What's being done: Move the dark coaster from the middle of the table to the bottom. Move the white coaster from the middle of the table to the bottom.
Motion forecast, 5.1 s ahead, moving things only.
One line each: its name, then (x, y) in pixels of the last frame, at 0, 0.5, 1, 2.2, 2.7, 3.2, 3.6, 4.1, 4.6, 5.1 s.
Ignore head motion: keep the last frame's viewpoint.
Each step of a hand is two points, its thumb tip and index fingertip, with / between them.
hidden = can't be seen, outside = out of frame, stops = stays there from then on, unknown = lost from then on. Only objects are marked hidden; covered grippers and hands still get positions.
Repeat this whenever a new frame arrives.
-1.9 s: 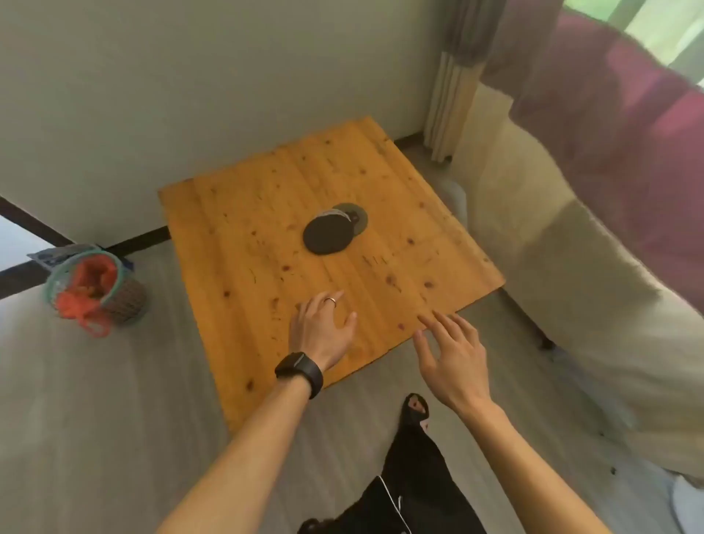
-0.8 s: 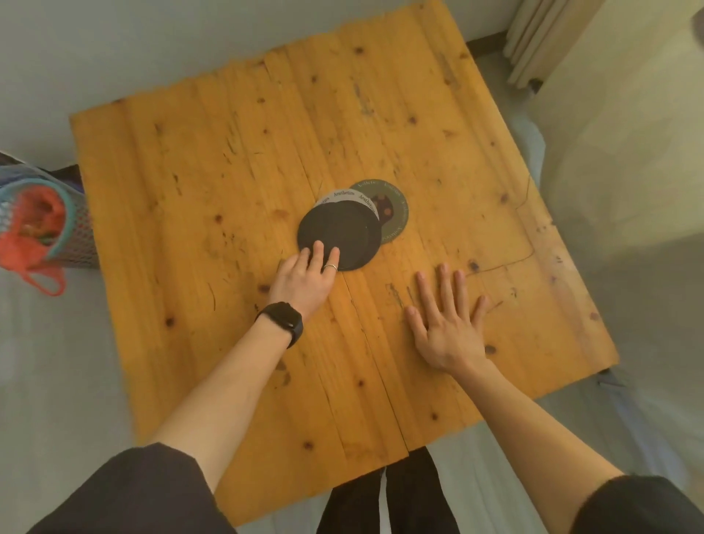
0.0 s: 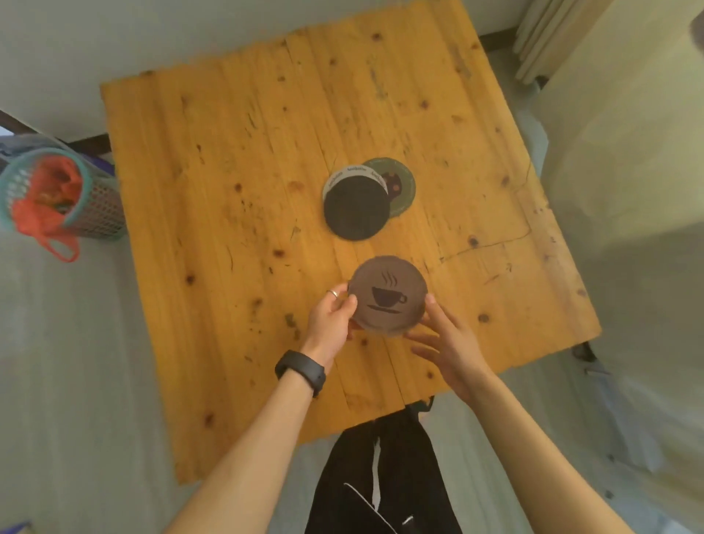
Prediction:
dark brown coaster with coffee cup print: (387, 294) (400, 366) (388, 344) stops
white coaster with spotted mug print: (356, 207) (356, 207) (356, 207) (356, 207) (359, 200) (368, 185) (565, 203) outside outside (677, 137)
left hand: (351, 296)/(351, 284) (369, 369)/(365, 369) (355, 346)/(354, 349) (366, 342)/(356, 327) (371, 237)/(362, 210) (363, 209)/(373, 188) (515, 187)/(512, 181) outside/(699, 253) outside (634, 160)/(610, 163)
right hand: (426, 295)/(421, 296) (427, 353)/(426, 342) (414, 331)/(419, 325) (413, 341)/(408, 324) (431, 261)/(451, 229) (438, 259)/(451, 233) (635, 239)/(587, 249) outside outside (693, 126)/(688, 130)

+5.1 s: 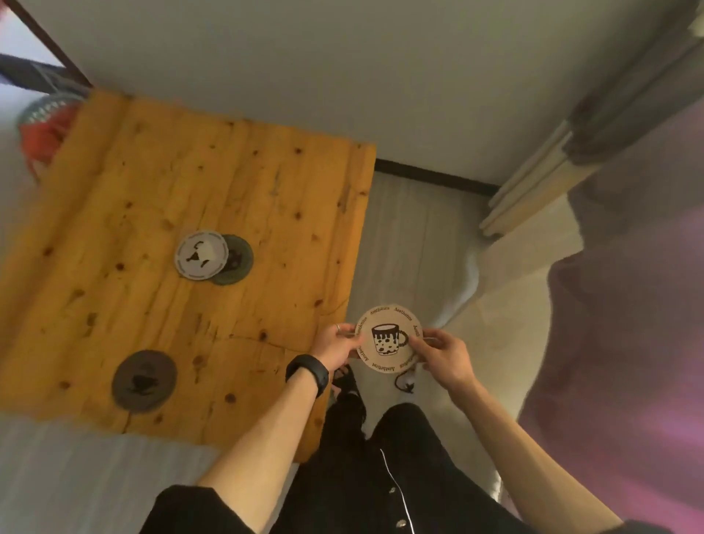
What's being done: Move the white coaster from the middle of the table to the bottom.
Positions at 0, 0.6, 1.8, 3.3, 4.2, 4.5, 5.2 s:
white coaster with spotted mug print: (388, 338) (325, 264) (312, 266) stops
white coaster with teapot print: (201, 254) (201, 254) (201, 254) (202, 246) (300, 175) (408, 122) (403, 56)
left hand: (363, 337)/(359, 331) (313, 283)/(308, 287) (302, 284)/(298, 290) (210, 249)/(188, 273) (284, 179)/(274, 175) (389, 120)/(383, 122) (395, 70)/(382, 74)
right hand: (409, 336)/(412, 337) (333, 247)/(337, 241) (313, 245)/(318, 243) (272, 223)/(260, 200) (319, 143)/(325, 154) (421, 110)/(419, 116) (412, 43)/(408, 43)

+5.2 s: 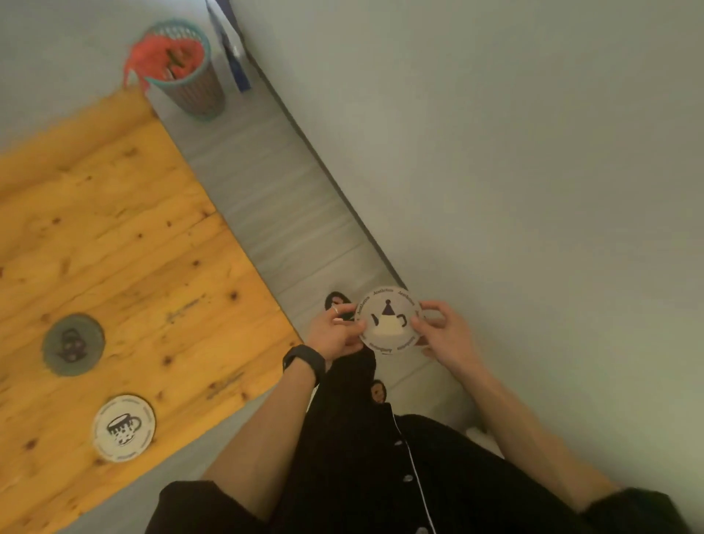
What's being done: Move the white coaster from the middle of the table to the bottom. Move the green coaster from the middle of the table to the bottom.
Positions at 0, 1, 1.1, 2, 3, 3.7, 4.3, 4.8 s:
white coaster with teapot print: (389, 319) (190, 190) (175, 194) (161, 234) stops
green coaster with dotted teapot print: (74, 345) (74, 345) (74, 345) (74, 345) (74, 345) (72, 344) (56, 221) (27, 81)
left hand: (367, 325)/(360, 309) (192, 216)/(192, 226) (178, 219)/(181, 229) (168, 257)/(169, 259) (162, 260)/(162, 270) (81, 333)/(85, 372) (71, 228)/(66, 240) (33, 81)/(47, 99)
right hand: (411, 316)/(416, 305) (192, 175)/(182, 171) (172, 178)/(167, 177) (154, 218)/(151, 218) (155, 224)/(152, 229) (102, 229)/(65, 237) (30, 167)/(70, 176) (25, 63)/(25, 71)

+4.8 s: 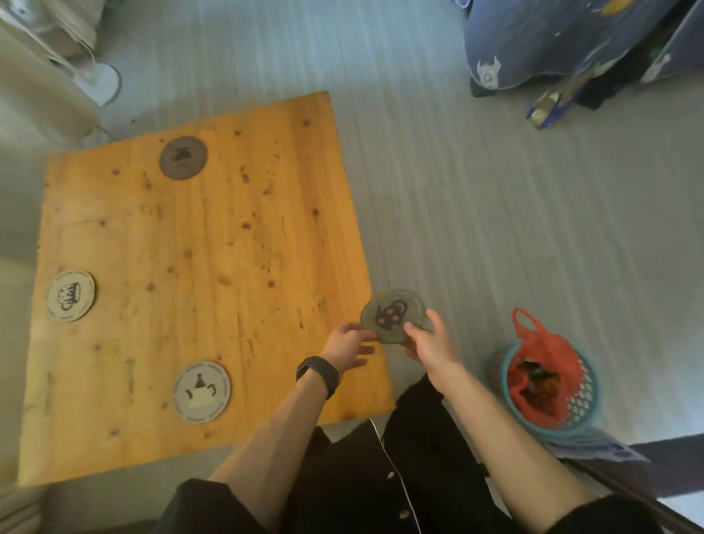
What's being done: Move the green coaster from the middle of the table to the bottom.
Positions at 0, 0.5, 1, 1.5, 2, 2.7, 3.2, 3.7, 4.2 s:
green coaster with dotted teapot print: (393, 316) (405, 283) (347, 234) (307, 224) (317, 229) (316, 230) (317, 235) stops
left hand: (373, 334)/(367, 329) (386, 291)/(376, 294) (335, 254)/(332, 260) (296, 245)/(301, 252) (310, 248)/(314, 251) (309, 253)/(315, 257) (310, 258)/(317, 262) (314, 253)/(299, 255) (315, 253)/(298, 259)
right hand: (406, 326)/(416, 310) (421, 275)/(426, 270) (356, 213)/(353, 211) (310, 202)/(308, 198) (312, 207)/(313, 205) (311, 210)/(312, 206) (312, 214)/(314, 211) (316, 215)/(300, 217) (315, 214)/(297, 219)

